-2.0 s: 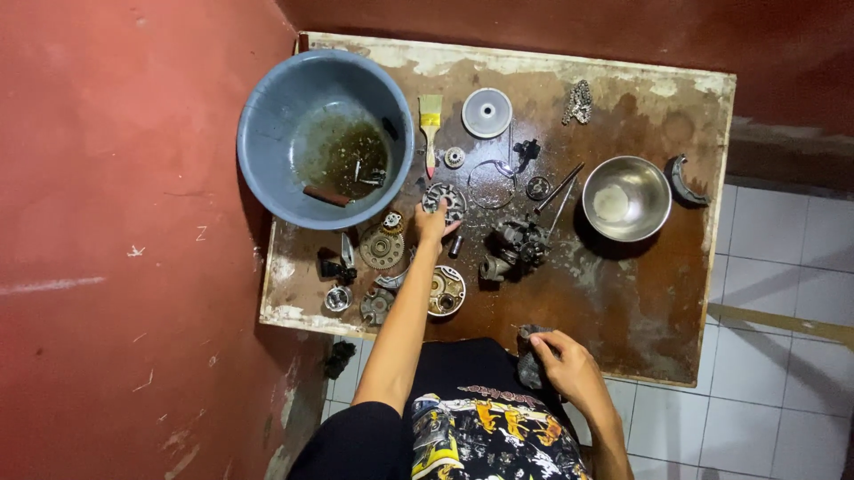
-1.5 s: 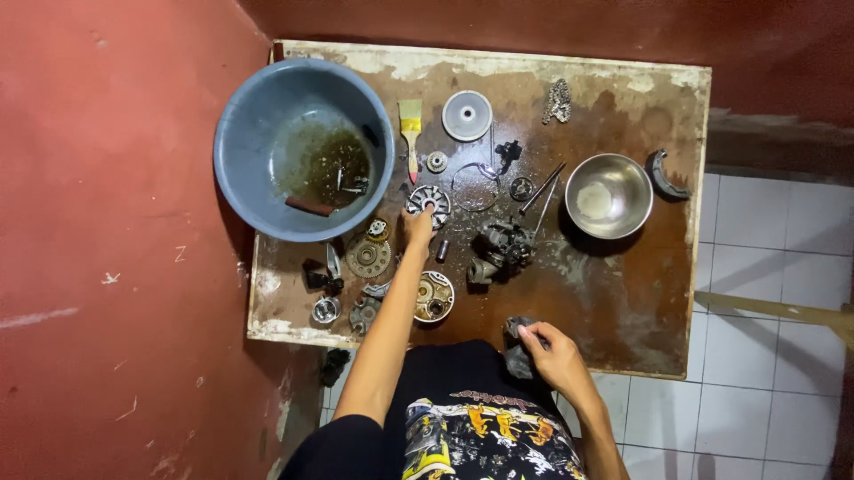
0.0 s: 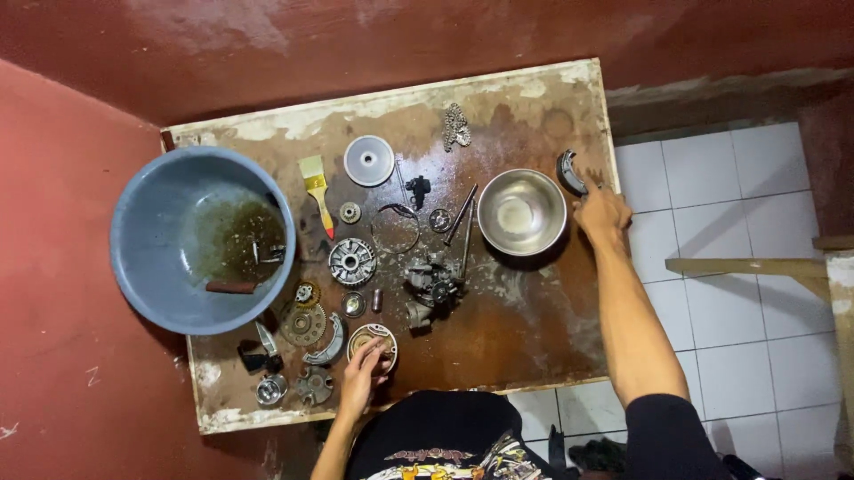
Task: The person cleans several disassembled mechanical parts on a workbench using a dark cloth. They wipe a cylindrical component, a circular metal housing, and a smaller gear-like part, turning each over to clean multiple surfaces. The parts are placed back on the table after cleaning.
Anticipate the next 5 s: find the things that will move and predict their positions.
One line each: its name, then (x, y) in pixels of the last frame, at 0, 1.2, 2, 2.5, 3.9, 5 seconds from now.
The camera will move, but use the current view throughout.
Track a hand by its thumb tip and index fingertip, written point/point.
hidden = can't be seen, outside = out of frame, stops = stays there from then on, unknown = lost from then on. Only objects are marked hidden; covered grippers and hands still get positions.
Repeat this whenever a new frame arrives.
dark grey cloth: hidden (462, 393) (385, 443) (370, 450) (380, 463) (455, 394)
dark curved brake shoe: (567, 173) (417, 371) (392, 394) (373, 435) (400, 412) (402, 445)
left hand: (373, 349)/(378, 337) (425, 346)/(453, 275) (401, 359)/(399, 300) (364, 404)/(396, 326) (403, 388)/(404, 338) (416, 404)/(409, 338)
right hand: (576, 202)/(586, 173) (436, 385)/(441, 360) (406, 452)/(384, 443) (407, 452)/(373, 454) (408, 465)/(383, 459) (450, 389)/(476, 385)

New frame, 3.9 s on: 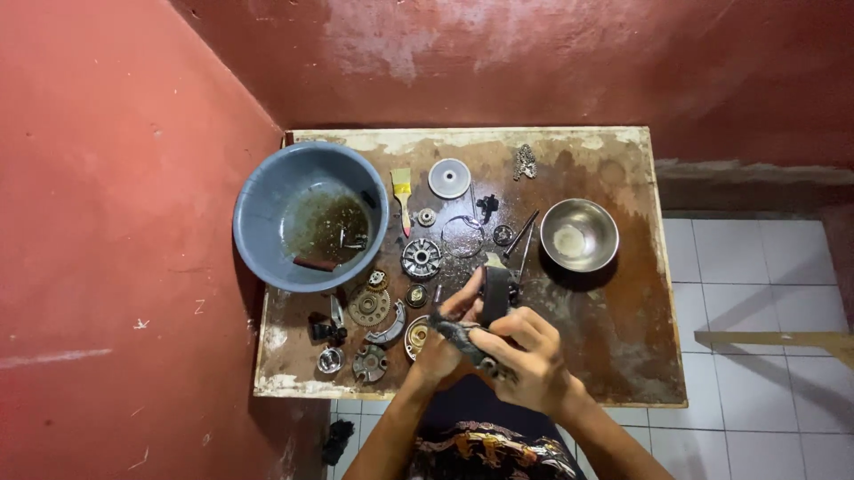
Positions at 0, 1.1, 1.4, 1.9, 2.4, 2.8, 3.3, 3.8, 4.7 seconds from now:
dark grey cloth: (467, 344) (537, 287) (514, 316) (501, 334) (505, 295) (500, 293) (535, 303) (514, 350) (536, 327)
dark curved brake shoe: (495, 291) (497, 311) (487, 286) (494, 282) (490, 312) (483, 306) (502, 316) (494, 299) (498, 326)
left hand: (481, 306)/(484, 271) (493, 314)/(487, 272) (484, 297)/(474, 255) (482, 295)/(472, 254) (489, 302)/(479, 259) (479, 303)/(469, 264) (489, 314)/(479, 271) (483, 315)/(477, 271) (495, 324)/(484, 277)
right hand: (486, 356)/(475, 332) (532, 286)/(556, 275) (480, 335)/(510, 292) (489, 351)/(494, 344) (504, 309)/(515, 302) (495, 330)/(504, 308) (516, 301)/(528, 290) (490, 349)/(493, 334) (517, 323)/(525, 308)

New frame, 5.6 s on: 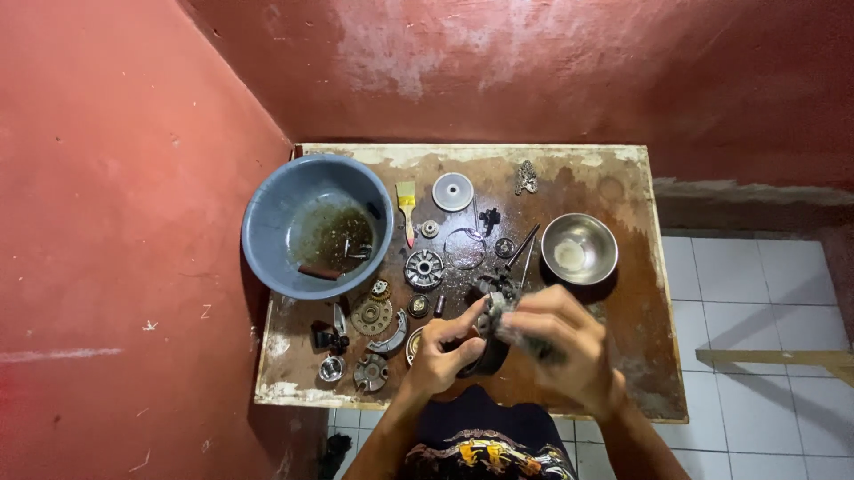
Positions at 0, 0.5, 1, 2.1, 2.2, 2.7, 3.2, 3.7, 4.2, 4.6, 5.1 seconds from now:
dark grey cloth: (528, 339) (523, 351) (497, 342) (516, 321) (505, 352) (502, 348) (468, 387) (520, 331) (499, 370) (545, 310) (488, 305)
dark curved brake shoe: (491, 344) (483, 357) (484, 323) (481, 306) (480, 296) (457, 307) (465, 315) (480, 318) (477, 307) (478, 307) (470, 308)
left hand: (480, 345)/(482, 299) (477, 355)/(484, 308) (481, 333)/(481, 289) (474, 300)/(465, 259) (471, 297)/(465, 258) (442, 288)/(466, 270) (428, 264)/(469, 277) (439, 266)/(481, 283) (438, 262)/(480, 282) (429, 270)/(477, 270) (426, 273)/(470, 259)
right hand: (501, 337)/(507, 316) (492, 352)/(496, 332) (479, 367)/(490, 340) (495, 316)/(500, 300) (481, 345)/(481, 330) (473, 343)/(482, 327) (454, 393)/(456, 379) (490, 311)/(509, 305) (463, 367)/(482, 351) (535, 298)/(587, 288) (487, 311)/(487, 280)

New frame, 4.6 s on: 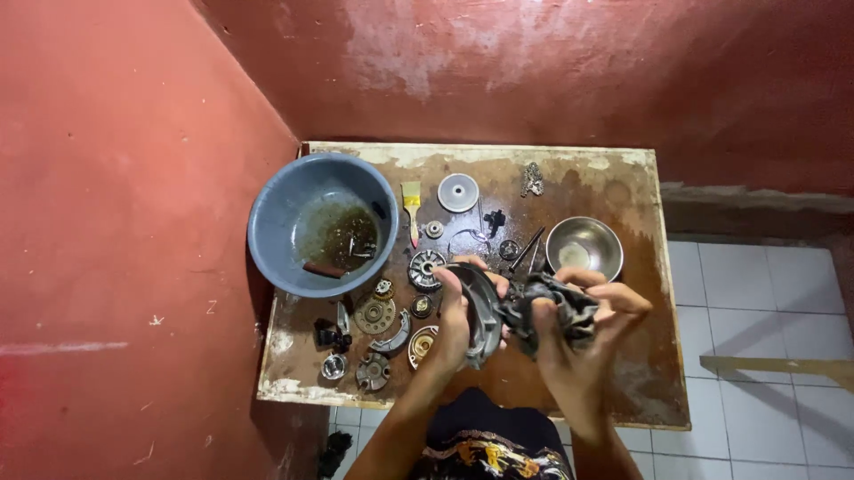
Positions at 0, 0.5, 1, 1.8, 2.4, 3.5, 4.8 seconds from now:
dark grey cloth: (551, 311) (494, 305) (501, 294) (510, 301) (496, 328) (509, 332) (497, 338)
dark curved brake shoe: (483, 307) (475, 307) (485, 322) (496, 331) (472, 288) (481, 318) (471, 306)
left hand: (435, 269)/(483, 270) (432, 272)/(476, 259) (463, 286)/(496, 282) (474, 297)/(503, 278) (453, 274)/(478, 262) (477, 307)/(488, 285) (469, 267)/(488, 250)
right hand: (542, 299)/(594, 290) (492, 310)/(493, 280) (488, 293)/(510, 267) (498, 303)/(515, 286) (486, 333)/(484, 310) (498, 326)/(499, 301) (489, 343)/(491, 322)

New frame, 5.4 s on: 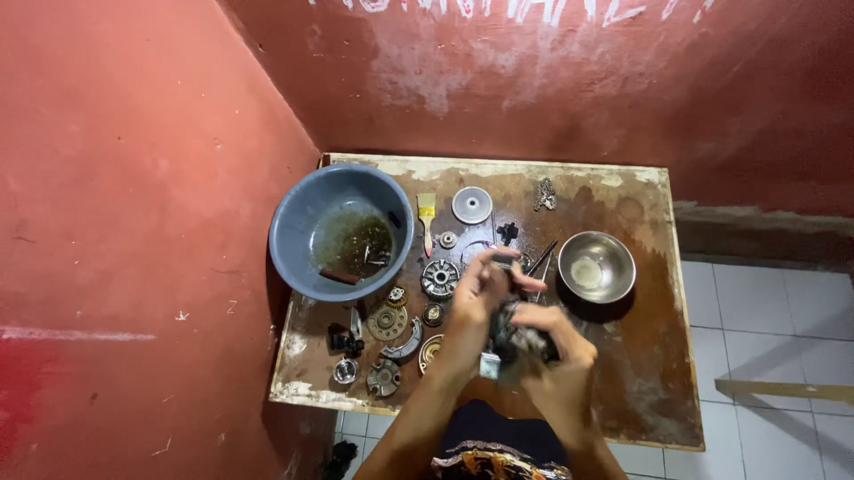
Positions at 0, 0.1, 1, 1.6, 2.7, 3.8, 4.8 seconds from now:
dark grey cloth: (520, 339) (533, 329) (525, 319) (517, 340) (503, 346) (509, 299) (502, 289)
dark curved brake shoe: (496, 313) (510, 324) (504, 316) (496, 305) (502, 295) (487, 325) (470, 275)
left hand: (493, 269)/(513, 257) (515, 278)/(529, 262) (496, 269)/(518, 257) (493, 253)/(512, 240) (492, 269)/(517, 259) (484, 262)/(493, 241) (461, 282)/(476, 249)
right hand: (516, 342)/(519, 318) (521, 319)/(530, 297) (522, 309)/(522, 279) (510, 339)/(510, 321) (513, 355)/(498, 343) (521, 306)/(503, 288) (500, 295)/(498, 268)

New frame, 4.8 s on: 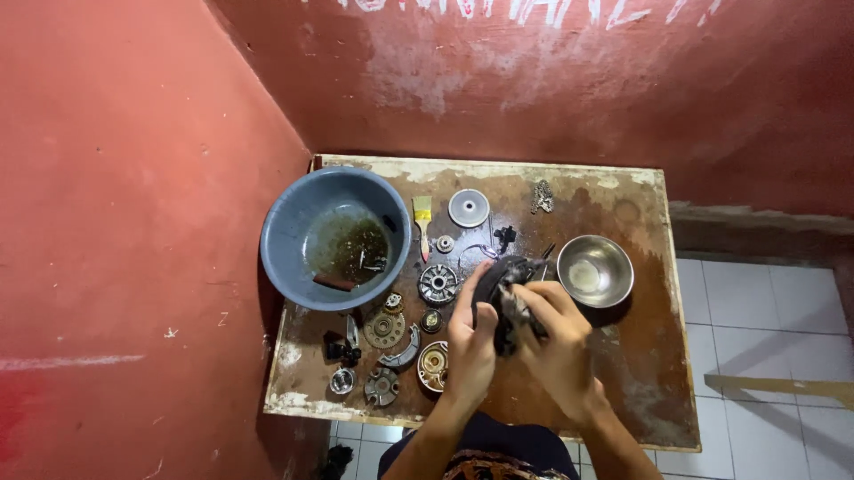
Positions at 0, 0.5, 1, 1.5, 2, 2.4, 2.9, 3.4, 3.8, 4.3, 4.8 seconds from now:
dark grey cloth: (522, 307) (514, 330) (506, 337) (543, 305) (514, 348) (512, 369) (552, 365) (518, 333) (521, 330) (508, 345) (539, 307)
dark curved brake shoe: (487, 292) (487, 280) (494, 279) (503, 301) (490, 291) (477, 288) (481, 292) (512, 286) (516, 285) (516, 294) (510, 343)
left hand: (481, 302)/(490, 263) (488, 294)/(490, 257) (471, 280)/(488, 258) (478, 289)/(498, 270) (462, 266)/(499, 258) (452, 276)/(482, 258) (455, 277)/(490, 262) (472, 317)/(511, 304) (474, 318)/(504, 292) (452, 323)/(505, 291) (474, 327)/(510, 302)
right hand: (518, 313)/(517, 286) (503, 325)/(501, 299) (508, 344)/(497, 313) (533, 294)/(544, 276) (531, 382)/(509, 348) (526, 388)/(506, 354) (574, 363)/(577, 352) (528, 327)/(526, 299) (531, 336)/(520, 321) (522, 366)/(506, 340) (545, 311)/(546, 286)

